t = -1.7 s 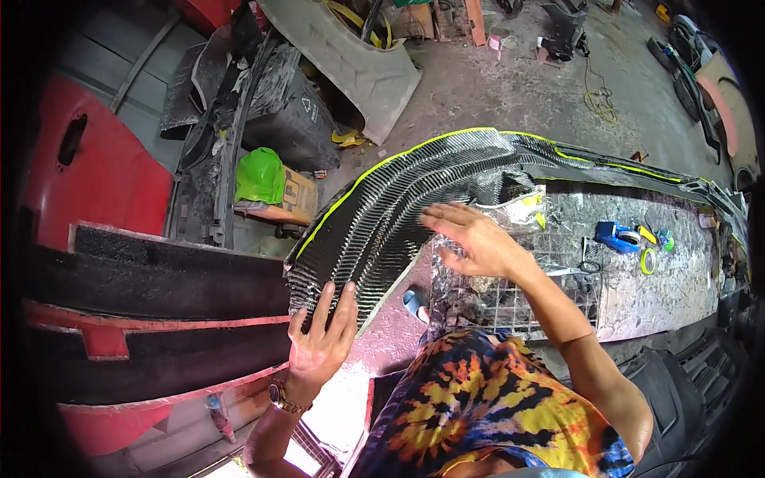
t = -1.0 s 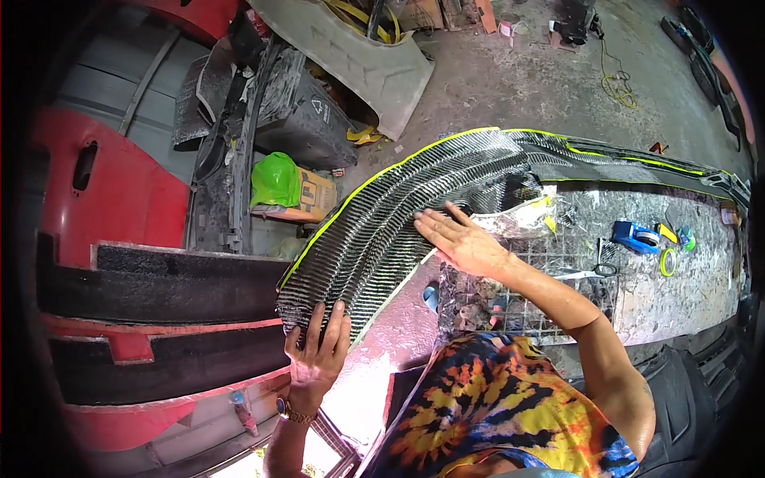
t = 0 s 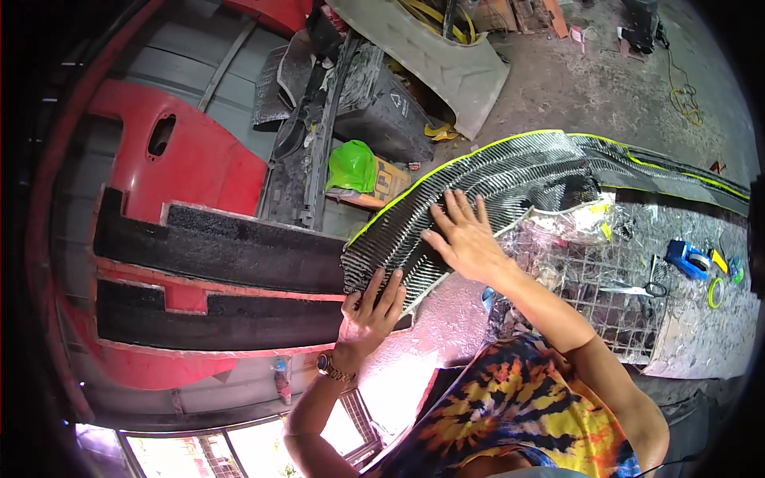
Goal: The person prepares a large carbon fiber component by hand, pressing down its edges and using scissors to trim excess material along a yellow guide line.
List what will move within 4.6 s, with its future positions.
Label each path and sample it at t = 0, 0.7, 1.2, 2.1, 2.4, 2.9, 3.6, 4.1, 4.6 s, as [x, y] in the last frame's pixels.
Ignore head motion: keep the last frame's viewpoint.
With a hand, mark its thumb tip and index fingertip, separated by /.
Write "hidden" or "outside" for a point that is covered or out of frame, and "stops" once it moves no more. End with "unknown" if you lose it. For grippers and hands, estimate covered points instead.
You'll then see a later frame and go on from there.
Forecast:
carbon fiber fabric sheet with yellow edge: [445, 203] [456, 195] [458, 197] [472, 193] [484, 207] stops
left hand: [397, 303]/[398, 290] [401, 311]/[399, 289] [402, 311]/[400, 288] [415, 297]/[424, 286] [410, 321]/[424, 304] [350, 134]/[364, 148] [434, 231]/[431, 237] [454, 154]/[444, 153] [476, 121]/[467, 122]
right hand: [428, 235]/[439, 203] [431, 250]/[422, 220] [450, 229]/[445, 200] [460, 245]/[469, 215] [482, 247]/[486, 217] [546, 309]/[551, 293] [467, 332]/[461, 339] [458, 269]/[456, 276] [441, 242]/[439, 243]

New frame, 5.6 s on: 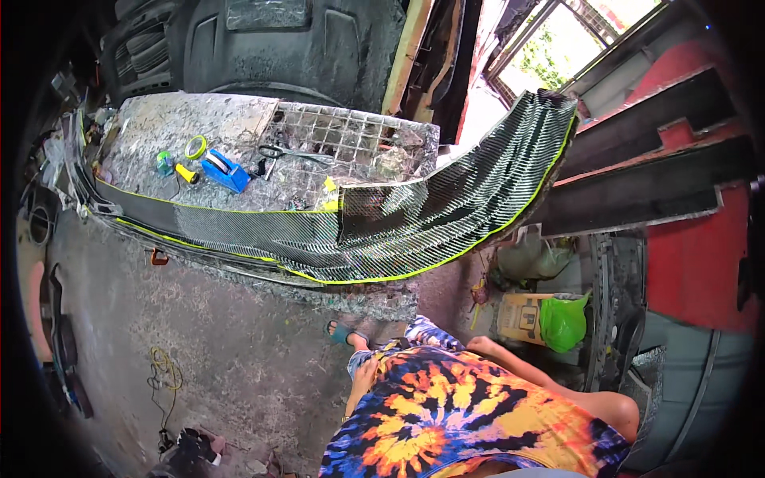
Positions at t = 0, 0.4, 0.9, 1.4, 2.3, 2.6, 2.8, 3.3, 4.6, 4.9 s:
carbon fiber fabric sheet with yellow edge: [454, 213] [454, 213] [454, 213] [463, 204] [470, 202] [469, 203] [470, 202] [471, 198] [479, 193] [477, 190]
left hand: [372, 354]/[381, 363] [360, 353]/[364, 364] [358, 343]/[356, 362] [470, 264]/[480, 227] [474, 265]/[486, 225] [474, 264]/[485, 225] [474, 266]/[486, 226] [483, 262]/[487, 220] [492, 233]/[504, 208] [493, 233]/[500, 214]
right hand: [463, 346]/[464, 349] [441, 333]/[439, 334] [446, 320]/[444, 321] [484, 305]/[486, 319] [501, 249]/[500, 226] [505, 241]/[494, 226] [507, 241]/[495, 228] [498, 247]/[497, 226] [532, 234]/[529, 216] [508, 214]/[507, 192]

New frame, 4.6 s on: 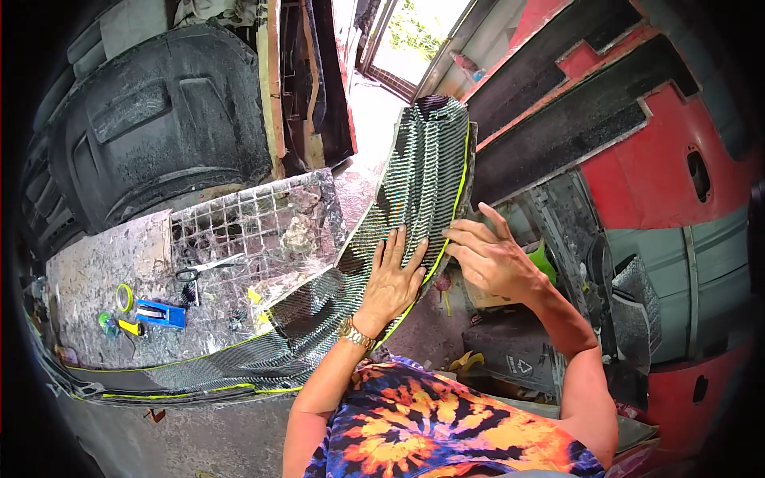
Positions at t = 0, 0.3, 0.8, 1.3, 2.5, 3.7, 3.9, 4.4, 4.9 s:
carbon fiber fabric sheet with yellow edge: [392, 245] [393, 240] [398, 236] [405, 247] [405, 252] [402, 251] [400, 247] [407, 254] [398, 266]
left hand: [422, 270]/[424, 239] [424, 269]/[423, 244] [426, 267]/[423, 242] [420, 283]/[411, 249] [385, 317]/[376, 289] [389, 317]/[377, 289] [393, 312]/[378, 282] [391, 313]/[378, 285] [361, 297]/[369, 279]
right hand: [463, 264]/[453, 250] [430, 256]/[420, 233] [407, 238]/[410, 216] [409, 232]/[416, 218] [409, 268]/[406, 259] [394, 288]/[399, 281] [394, 264]/[391, 257] [385, 222]/[381, 207] [375, 303]/[372, 284]

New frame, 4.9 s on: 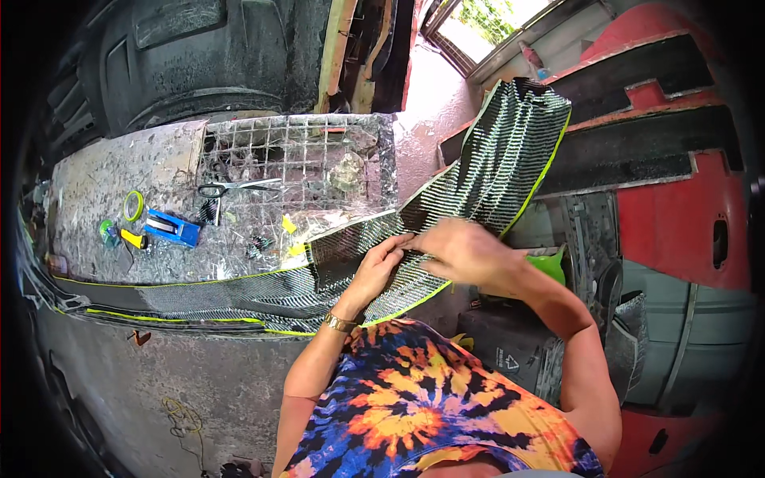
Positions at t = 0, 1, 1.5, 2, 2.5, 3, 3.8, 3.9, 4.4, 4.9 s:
carbon fiber fabric sheet with yellow edge: [436, 229] [418, 223] [420, 221] [419, 228] [408, 229] [407, 226] [406, 226] [408, 224] [419, 219] [426, 216]
left hand: [402, 252]/[413, 235] [384, 247]/[382, 174] [410, 226]/[413, 212] [397, 237]/[400, 197] [368, 252]/[360, 178] [375, 250]/[367, 173] [366, 258]/[386, 231] [372, 253]/[392, 226] [402, 229]/[424, 205] [409, 225]/[428, 198]
right hand: [423, 260]/[423, 240] [385, 287]/[398, 260] [384, 286]/[397, 262] [387, 285]/[397, 263] [383, 283]/[393, 261] [382, 281]/[392, 258] [384, 278]/[392, 259] [381, 280]/[391, 258] [378, 281]/[393, 256] [400, 273]/[419, 244]

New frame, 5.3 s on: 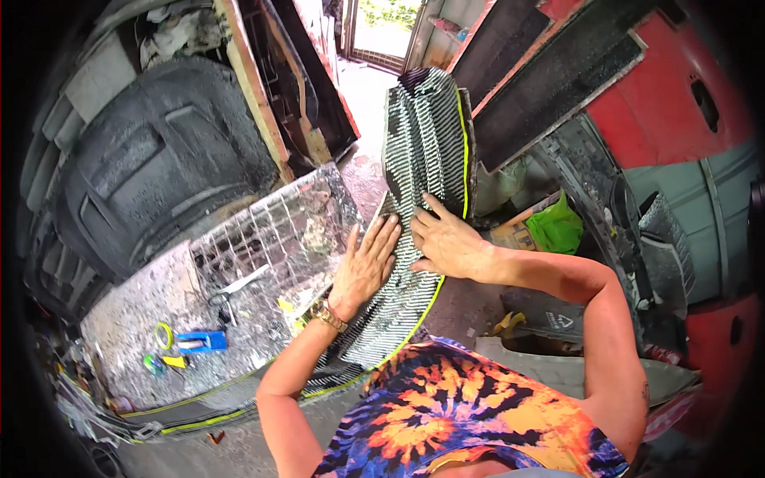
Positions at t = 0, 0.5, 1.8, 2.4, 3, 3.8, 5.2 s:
carbon fiber fabric sheet with yellow edge: [404, 239] [411, 236] [414, 231] [415, 228] [418, 224] [412, 227] [413, 232]
left hand: [393, 257]/[396, 225] [401, 257]/[407, 226] [412, 241]/[413, 208] [412, 241]/[413, 209] unknown
right hand: [413, 269]/[423, 233] [424, 263]/[426, 226] [427, 253]/[424, 209] [410, 183]/[400, 175] [411, 168]/[412, 165] [426, 233]/[422, 210] [433, 225]/[425, 211]

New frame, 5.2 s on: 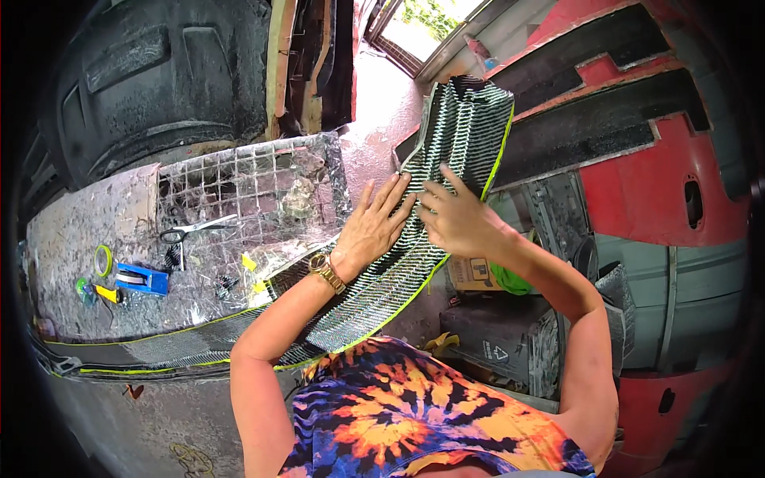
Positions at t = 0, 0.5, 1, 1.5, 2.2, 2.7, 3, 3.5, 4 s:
left hand: [403, 222]/[412, 193] [406, 225]/[414, 192] [408, 226]/[415, 192] [409, 226]/[416, 192] [408, 228]/[418, 192] [396, 287]/[399, 256] [402, 286]/[391, 252] [398, 286]/[388, 257] [374, 303]/[368, 276]
right hand: [428, 224]/[424, 208] [417, 245]/[423, 237] [415, 249]/[418, 240] [404, 271]/[400, 250] [404, 272]/[403, 253] [406, 272]/[405, 257] [409, 270]/[406, 256] [417, 263]/[410, 243] [416, 263]/[412, 250]

